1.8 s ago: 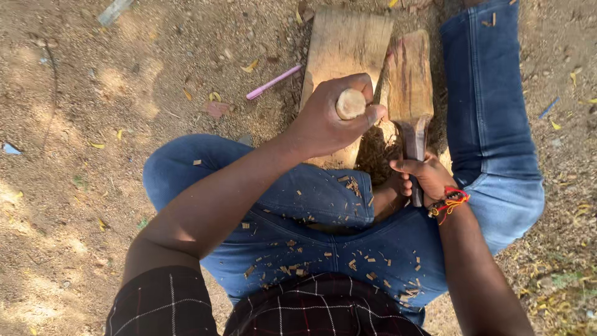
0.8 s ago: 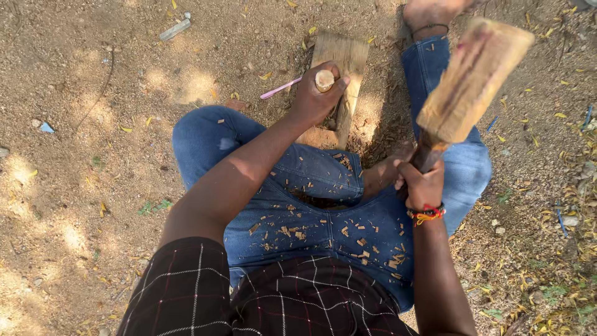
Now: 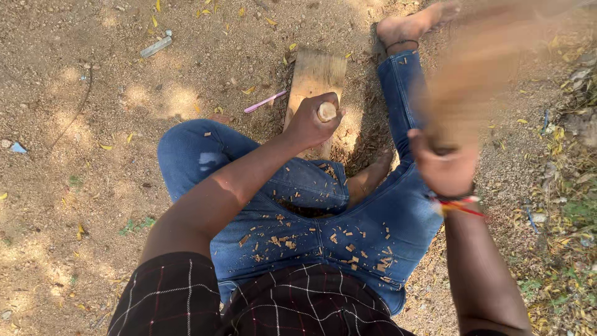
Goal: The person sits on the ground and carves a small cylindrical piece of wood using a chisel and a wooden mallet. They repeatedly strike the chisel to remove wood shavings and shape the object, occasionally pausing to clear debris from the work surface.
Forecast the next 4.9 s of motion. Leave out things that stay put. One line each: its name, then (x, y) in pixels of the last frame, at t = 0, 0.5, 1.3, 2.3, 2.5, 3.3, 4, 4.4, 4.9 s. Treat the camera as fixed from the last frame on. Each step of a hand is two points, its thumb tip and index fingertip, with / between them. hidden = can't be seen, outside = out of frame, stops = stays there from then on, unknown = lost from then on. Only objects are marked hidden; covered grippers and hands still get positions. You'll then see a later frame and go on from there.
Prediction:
wooden-handled chisel: (326, 112) (323, 116) (295, 77) (336, 72) (340, 77) (334, 86) (323, 42) (345, 77) (276, 72)
wooden mallet with dark handle: (464, 93) outside (384, 106) (493, 94) (550, 111) (380, 100) (362, 107) (361, 112) (358, 106)
left hand: (343, 116)/(332, 116) (341, 116)/(329, 117) (319, 81)/(312, 86) (354, 80)/(348, 80) (356, 83)/(351, 82) (349, 98)/(345, 93) (342, 56)/(331, 57) (354, 84)/(350, 79) (299, 75)/(288, 79)
right hand: (425, 140)/(434, 129) (463, 126)/(478, 130) (368, 146)/(374, 150) (412, 139)/(424, 137) (502, 98)/(517, 98) (367, 146)/(373, 145) (358, 149)/(366, 150) (355, 149)/(363, 150) (356, 153)/(369, 132)

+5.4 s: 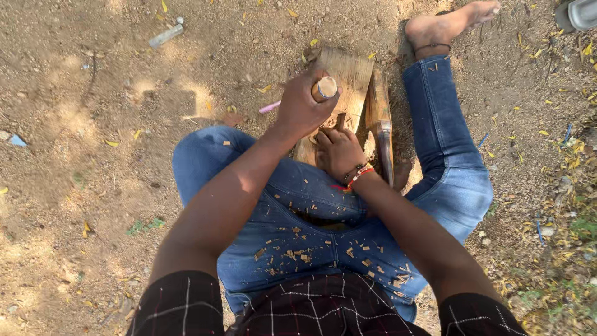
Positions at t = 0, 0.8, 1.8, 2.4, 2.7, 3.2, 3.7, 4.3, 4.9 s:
wooden-handled chisel: (325, 89) (333, 96) (336, 106) (332, 94) (333, 92) (326, 79) (331, 89) (332, 87) (335, 93)
wooden mallet with dark handle: (380, 117) (380, 117) (380, 117) (380, 117) (380, 117) (380, 117) (380, 117) (377, 114) (500, 131)
left hand: (341, 88)/(328, 82) (345, 101)/(332, 93) (347, 109)/(337, 97) (347, 95)/(333, 82) (348, 93)/(336, 82) (351, 93)/(341, 87) (356, 96)/(339, 104) (352, 98)/(341, 97) (355, 103)/(344, 106)
right hand: (316, 151)/(318, 132) (401, 105)/(416, 89) (322, 147)/(318, 131) (321, 135)/(322, 122) (316, 132)/(318, 117) (348, 113)/(354, 102) (369, 113)/(386, 99) (368, 130)/(383, 115) (447, 134)/(480, 109)

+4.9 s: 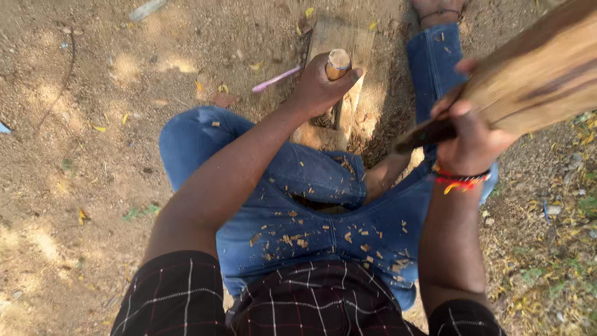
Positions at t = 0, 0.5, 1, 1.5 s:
wooden-handled chisel: (338, 63) (336, 91) (331, 85) (339, 94)
wooden mallet with dark handle: (518, 89) (453, 60) (468, 49) (388, 92)
left hand: (360, 73)/(348, 77) (355, 96)/(348, 94) (352, 96)/(342, 94) (360, 104)/(347, 100)
right hand: (458, 95)/(495, 66) (412, 78)/(468, 48) (406, 84)/(482, 38) (369, 114)/(376, 106)

